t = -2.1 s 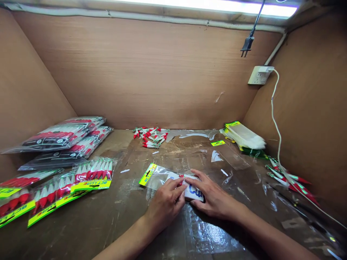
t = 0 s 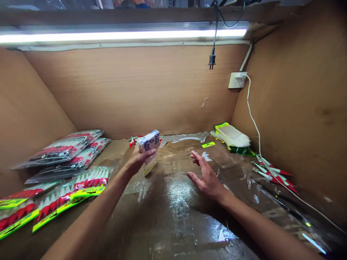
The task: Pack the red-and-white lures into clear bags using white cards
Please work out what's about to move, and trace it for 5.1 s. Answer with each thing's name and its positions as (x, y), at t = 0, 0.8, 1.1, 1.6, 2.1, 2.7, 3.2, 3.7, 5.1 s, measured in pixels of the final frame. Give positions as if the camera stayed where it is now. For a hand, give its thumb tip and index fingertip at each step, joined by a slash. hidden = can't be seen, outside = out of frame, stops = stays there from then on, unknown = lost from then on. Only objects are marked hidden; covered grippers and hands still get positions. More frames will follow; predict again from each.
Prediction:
white card sleeve with blue lettering: (149, 142) (134, 154) (145, 155) (180, 182) (208, 157) stops
clear bag of lures with yellow header: (150, 162) (145, 170) (157, 181) (186, 220) (184, 216) (184, 204) (185, 205) (186, 209) (181, 205)
left hand: (150, 147)/(153, 136) (137, 151)/(141, 144) (142, 152)/(152, 143) (174, 171)/(184, 172) (175, 180)/(181, 164) (176, 176)/(181, 172) (177, 176)/(183, 175) (177, 178)/(180, 184) (174, 174)/(183, 173)
right hand: (190, 173)/(193, 153) (188, 179)/(188, 158) (189, 177)/(188, 158) (182, 171)/(179, 167) (207, 150)/(212, 144) (184, 173)/(186, 177) (186, 173)/(187, 177) (175, 177)/(172, 178) unknown

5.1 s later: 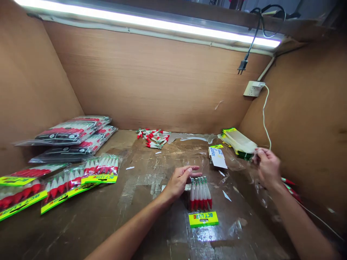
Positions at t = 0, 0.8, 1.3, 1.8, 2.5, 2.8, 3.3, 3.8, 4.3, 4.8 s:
clear bag of lures with yellow header: (201, 199) (198, 196) (197, 198) (194, 205) (193, 204) (186, 202) (190, 205) (189, 208) stops
left hand: (194, 168)/(200, 169) (191, 166)/(197, 166) (193, 169)/(196, 169) (192, 178)/(191, 180) (190, 179)/(189, 180) (186, 177)/(186, 178) (191, 191)/(190, 179) (188, 193)/(191, 189) (185, 219)/(188, 192) (185, 180)/(178, 182)

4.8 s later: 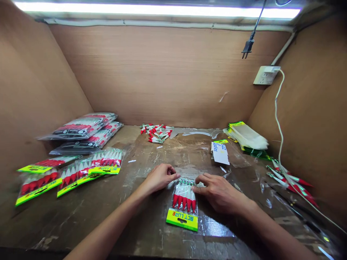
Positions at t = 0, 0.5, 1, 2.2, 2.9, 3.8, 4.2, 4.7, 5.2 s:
white card sleeve with blue lettering: (220, 153) (220, 153) (220, 153) (176, 166) (178, 176) (178, 175) (180, 178) (179, 182) (179, 177)
clear bag of lures with yellow header: (184, 202) (184, 199) (185, 189) (114, 149) stops
red-and-white lure: hidden hidden hidden hidden hidden (182, 150) (187, 148) (189, 161) (188, 160)
red-and-white lure: hidden hidden hidden hidden hidden (182, 150) (190, 154) stops
left hand: (182, 175)/(177, 176) (182, 175)/(179, 176) (184, 175)/(188, 177) (162, 183)/(162, 156) (165, 185)/(163, 159) (164, 188)/(168, 163) (164, 193)/(172, 165) (167, 192)/(175, 168) (168, 189)/(174, 162)
right hand: (204, 192)/(193, 192) (197, 183)/(193, 178) (197, 179)/(195, 177) (174, 137)/(174, 138) (137, 133)/(140, 130) (185, 147)/(188, 151) (189, 154)/(188, 152) (199, 166)/(197, 164) (202, 164)/(199, 161)

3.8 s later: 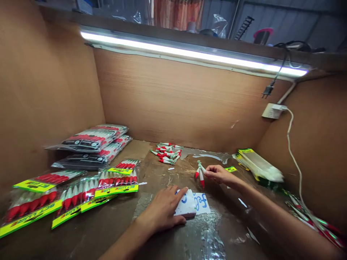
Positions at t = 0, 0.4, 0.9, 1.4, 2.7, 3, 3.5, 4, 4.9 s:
white card sleeve with blue lettering: (191, 204) (197, 209) (199, 213) (200, 206) (198, 200) (198, 202) (198, 202) (196, 197) (196, 205)
red-and-white lure: (201, 175) (210, 173) (215, 190) (215, 188) (207, 212) (207, 213) (207, 213) (205, 209) (205, 211)
red-and-white lure: (197, 174) (205, 179) (205, 179) (205, 179) (211, 169) (219, 163) (227, 169) (213, 183) (204, 204)
red-and-white lure: hidden hidden hidden hidden hidden (239, 197) (239, 197) (239, 197) (232, 196)
left hand: (187, 224)/(189, 190) (190, 231)/(195, 193) (192, 229)/(198, 197) (193, 225)/(197, 189) (191, 218)/(194, 182) (190, 217)/(195, 183) (191, 218)/(195, 183) (189, 215)/(190, 179) (190, 222)/(193, 183)
right hand: (206, 172)/(207, 177) (215, 182)/(210, 178) (228, 197)/(225, 194) (232, 195)/(228, 192) (213, 171)/(213, 175) (228, 172)/(221, 167) (244, 179)/(244, 177) (227, 185)/(224, 185) (233, 194)/(220, 186)

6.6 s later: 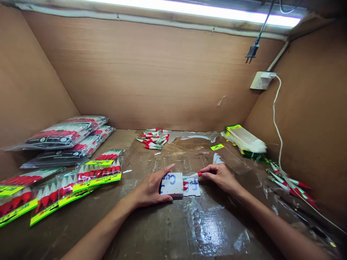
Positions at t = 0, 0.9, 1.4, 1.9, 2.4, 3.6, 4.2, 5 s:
red-and-white lure: (193, 176) (182, 184) (178, 183) (183, 184) (186, 182) (187, 181) (186, 183) (183, 182)
red-and-white lure: hidden hidden (163, 134) (180, 135) (190, 160) (189, 164) (186, 180) (182, 178)
left hand: (171, 201)/(174, 166) (172, 204)/(173, 166) (171, 200)/(172, 167) (170, 194)/(172, 166) (171, 193)/(174, 166) (172, 198)/(174, 165) (172, 202)/(173, 165) (171, 203)/(173, 165)
right hand: (203, 174)/(201, 173) (172, 140)/(168, 142) (168, 134)/(167, 134) (181, 138)/(177, 139) (200, 167)/(197, 162) (204, 166)/(198, 164) (187, 180)/(184, 181) (171, 126)/(170, 128)

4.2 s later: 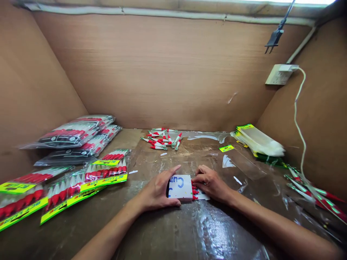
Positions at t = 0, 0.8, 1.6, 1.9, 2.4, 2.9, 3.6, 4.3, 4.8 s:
white card sleeve with blue lettering: (185, 187) (182, 187) (187, 188) (187, 188) (187, 189) (190, 181) (189, 184) (192, 193) (191, 195)
red-and-white lure: (195, 198) (193, 198) (195, 198) (195, 198) (195, 198) (195, 191) (196, 194) (200, 205) (200, 206)
red-and-white lure: (195, 193) (193, 192) (195, 193) (195, 192) (195, 193) (195, 186) (195, 189) (199, 198) (200, 199)
red-and-white lure: (194, 188) (192, 188) (194, 188) (194, 188) (194, 188) (194, 181) (195, 184) (199, 192) (199, 194)
red-and-white lure: (194, 183) (190, 182) (193, 183) (193, 183) (193, 183) (194, 176) (194, 179) (199, 187) (200, 188)
red-and-white lure: hidden (176, 124) (182, 154) (180, 154) (181, 155) (206, 168) (201, 174) (199, 182) (201, 182)
left hand: (179, 207)/(180, 167) (178, 208)/(180, 167) (179, 208)/(180, 168) (179, 208)/(180, 168) (178, 208)/(179, 167) (180, 199)/(176, 160) (180, 202)/(177, 161) (183, 211)/(186, 173) (178, 187)/(182, 167)
right hand: (194, 184)/(191, 185) (177, 125)/(176, 127) (194, 153)/(190, 160) (192, 157)/(189, 157) (193, 159)/(192, 156) (219, 171)/(217, 171) (212, 175)/(210, 175) (201, 181)/(200, 184) (238, 163)/(239, 164)

